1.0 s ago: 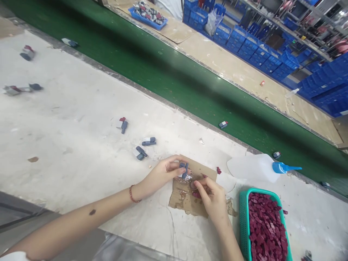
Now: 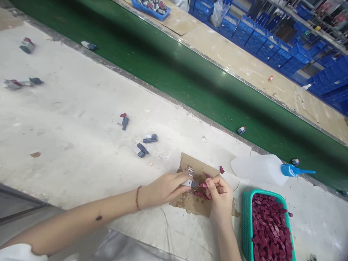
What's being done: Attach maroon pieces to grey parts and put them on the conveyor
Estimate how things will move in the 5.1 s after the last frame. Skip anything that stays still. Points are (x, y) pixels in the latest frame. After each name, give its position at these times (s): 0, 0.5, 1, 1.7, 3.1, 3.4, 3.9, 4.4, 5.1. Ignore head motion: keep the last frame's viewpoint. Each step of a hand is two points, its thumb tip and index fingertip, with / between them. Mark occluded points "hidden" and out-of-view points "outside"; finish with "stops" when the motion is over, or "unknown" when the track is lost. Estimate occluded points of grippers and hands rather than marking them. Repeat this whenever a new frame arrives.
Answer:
grey plastic part: (189, 183) (189, 187) (188, 190) (199, 157) (241, 125) stops
grey plastic part: (89, 46) (89, 46) (89, 46) (89, 46) (153, 75) (168, 76) (196, 178) (189, 171) (188, 182)
maroon plastic piece: (204, 186) (195, 187) (193, 191) (207, 154) (244, 123) stops
maroon plastic piece: hidden hidden hidden hidden (269, 227) (240, 203) (200, 188) (198, 184) (208, 188)
left hand: (190, 185)/(193, 186) (191, 191)/(189, 191) (191, 191)/(181, 196) (192, 154)/(187, 154) (148, 81)/(148, 80) (156, 79)/(160, 90) (194, 179)/(194, 173) (191, 177)/(190, 161) (192, 193)/(194, 180)
right hand: (207, 177)/(208, 189) (197, 179)/(198, 191) (196, 184)/(191, 198) (261, 214)/(256, 208) (239, 196)/(230, 192) (222, 182)/(216, 181) (196, 180)/(196, 189) (196, 179)/(196, 190) (210, 180)/(209, 189)

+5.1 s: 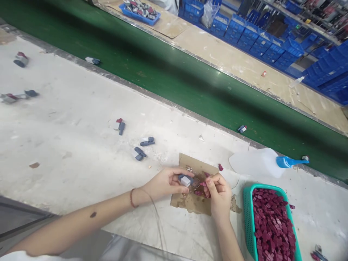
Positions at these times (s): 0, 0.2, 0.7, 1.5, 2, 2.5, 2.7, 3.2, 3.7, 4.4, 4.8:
grey plastic part: (185, 181) (185, 188) (185, 191) (190, 198) (204, 113) (283, 144) stops
grey plastic part: (93, 61) (93, 61) (93, 61) (93, 61) (93, 61) (134, 79) (145, 84) (165, 95) (185, 173) (187, 180) (188, 186)
maroon plastic piece: (204, 184) (198, 190) (192, 191) (196, 201) (210, 113) (280, 139) stops
maroon plastic piece: hidden hidden hidden hidden hidden hidden (255, 227) (217, 193) (196, 187) (203, 182) (199, 185)
left hand: (191, 191)/(194, 179) (190, 193)/(191, 191) (190, 197)/(190, 193) (192, 198)/(188, 199) (192, 113)/(193, 112) (159, 93)/(158, 84) (149, 88)/(148, 87) (161, 96)/(167, 102) (192, 172)/(193, 161) (191, 185)/(189, 188) (192, 190)/(191, 190)
right hand: (207, 177)/(208, 187) (204, 181)/(205, 193) (195, 184)/(196, 196) (210, 202)/(201, 211) (259, 241)/(255, 234) unknown

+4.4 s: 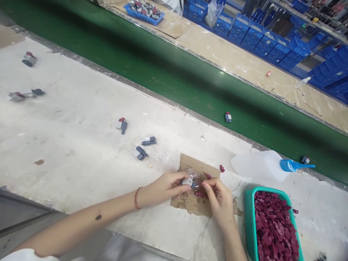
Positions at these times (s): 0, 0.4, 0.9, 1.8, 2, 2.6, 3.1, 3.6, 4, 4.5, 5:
grey plastic part: (188, 182) (189, 188) (186, 188) (202, 181) (208, 151) (302, 151) stops
grey plastic part: (141, 153) (141, 153) (141, 153) (141, 153) (141, 153) (141, 153) (142, 156) (141, 155) (140, 154) (181, 173) (188, 179)
maroon plastic piece: (204, 185) (199, 188) (193, 189) (204, 178) (209, 147) (306, 153) stops
maroon plastic piece: hidden hidden hidden hidden hidden (267, 224) (211, 185) (198, 188) (201, 186) (206, 183) (203, 186)
left hand: (192, 187)/(189, 189) (193, 192)/(191, 191) (192, 193)/(188, 195) (189, 179)/(188, 178) (197, 146)/(194, 144) (189, 115)/(190, 111) (146, 160)/(155, 153) (141, 161)/(147, 159) (137, 158)/(145, 153) (183, 176)/(181, 169) (192, 187)/(188, 178)
right hand: (205, 182)/(203, 188) (202, 185)/(201, 190) (195, 189)/(193, 194) (252, 216)/(250, 207) (258, 222)/(253, 217) (274, 224)/(265, 212) (210, 184)/(209, 186) (200, 182)/(200, 191) (199, 181)/(200, 189) (210, 180)/(210, 186) (209, 182)/(207, 188)

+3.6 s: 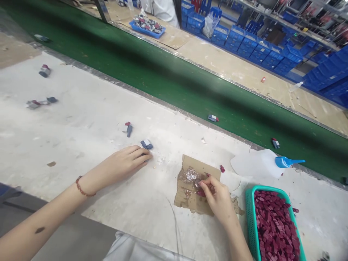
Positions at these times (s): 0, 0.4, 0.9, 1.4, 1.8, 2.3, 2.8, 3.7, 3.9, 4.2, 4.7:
grey plastic part: (145, 156) (145, 155) (184, 171) (190, 177) (190, 181) (189, 185) (189, 188) (203, 120) (199, 114) (254, 139) (254, 139)
grey plastic part: (147, 144) (147, 144) (147, 144) (147, 144) (147, 144) (147, 144) (147, 144) (147, 144) (147, 144) (146, 140) (170, 153)
maroon plastic piece: (200, 186) (202, 184) (206, 181) (204, 184) (199, 185) (196, 189) (194, 191) (210, 120) (205, 115) (259, 142) (259, 142)
maroon plastic piece: hidden hidden hidden hidden hidden hidden hidden hidden hidden (265, 195) (215, 183)
left hand: (145, 161)/(151, 161) (142, 159)/(149, 154) (186, 174)/(183, 169) (194, 184)/(190, 177) (192, 185)/(193, 179) (190, 183)/(191, 184) (191, 185)/(191, 187) (202, 124)/(203, 118) (197, 118)/(200, 113) (161, 138)/(165, 130) (170, 149)/(174, 147)
right hand: (201, 181)/(201, 189) (200, 180)/(201, 188) (211, 178)/(211, 184) (210, 179)/(208, 186) (204, 182)/(202, 185) (201, 187)/(200, 189) (197, 191)/(196, 196) (256, 193)/(253, 196) (256, 191)/(255, 197) (267, 193)/(263, 193) (218, 180)/(213, 180)

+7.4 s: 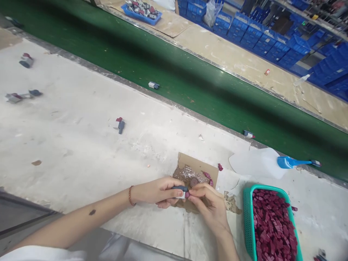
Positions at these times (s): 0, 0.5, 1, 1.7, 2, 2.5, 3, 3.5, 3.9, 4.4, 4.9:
grey plastic part: (181, 192) (185, 168) (194, 104) (294, 151) stops
grey plastic part: (154, 86) (154, 86) (154, 86) (187, 127) (184, 164) (180, 167) (180, 169) (181, 173) (184, 177) (184, 178) (184, 182)
maroon plastic piece: (188, 194) (193, 170) (200, 106) (296, 149) stops
maroon plastic piece: hidden hidden hidden (249, 204) (211, 184) (200, 174) (188, 175) (187, 180) (190, 176) (183, 173) (188, 182)
left hand: (186, 193)/(177, 198) (192, 173)/(189, 175) (193, 105)/(195, 104) (189, 119)/(187, 119) (189, 170)/(190, 157) (191, 177)/(191, 168) (190, 176)/(190, 177) (188, 179)/(192, 177) (189, 182)/(193, 182) (189, 185)/(192, 185) (190, 185)/(190, 187)
right hand: (190, 196)/(187, 199) (248, 210)/(241, 204) (255, 207)/(252, 205) (229, 188)/(224, 194) (216, 176)/(210, 174) (206, 175)/(205, 175) (195, 180)/(193, 188) (195, 182)/(195, 191) (207, 178)/(206, 188) (200, 178)/(200, 187) (196, 182)/(194, 193)

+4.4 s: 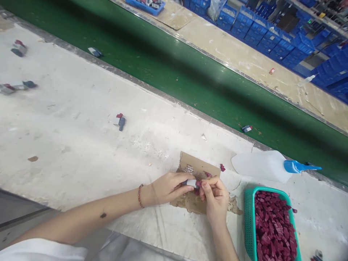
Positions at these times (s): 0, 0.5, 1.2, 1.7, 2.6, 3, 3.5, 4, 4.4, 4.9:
grey plastic part: (191, 183) (191, 186) (194, 108) (192, 85) stops
grey plastic part: (95, 52) (95, 52) (95, 52) (123, 71) (157, 93) (187, 164) (179, 166) (182, 181) (188, 184) (187, 186)
maroon plastic piece: (198, 184) (199, 190) (193, 120) (189, 80) stops
maroon plastic piece: hidden hidden hidden hidden (237, 196) (203, 181) (197, 182) (204, 183) (200, 186) (193, 186)
left hand: (192, 186)/(195, 186) (193, 186)/(193, 188) (190, 112)/(188, 112) (142, 77)/(140, 71) (151, 89)/(155, 96) (187, 159)/(184, 158) (186, 169)/(188, 161) (187, 180)/(190, 186) (187, 187)/(197, 184) (187, 190)/(193, 188)
right hand: (205, 180)/(203, 189) (200, 184)/(197, 195) (237, 198)/(228, 194) (258, 211)/(251, 204) (239, 194)/(235, 197) (202, 181)/(198, 182) (198, 180)/(198, 188) (204, 178)/(205, 186) (206, 180)/(207, 191) (196, 182)/(196, 191)

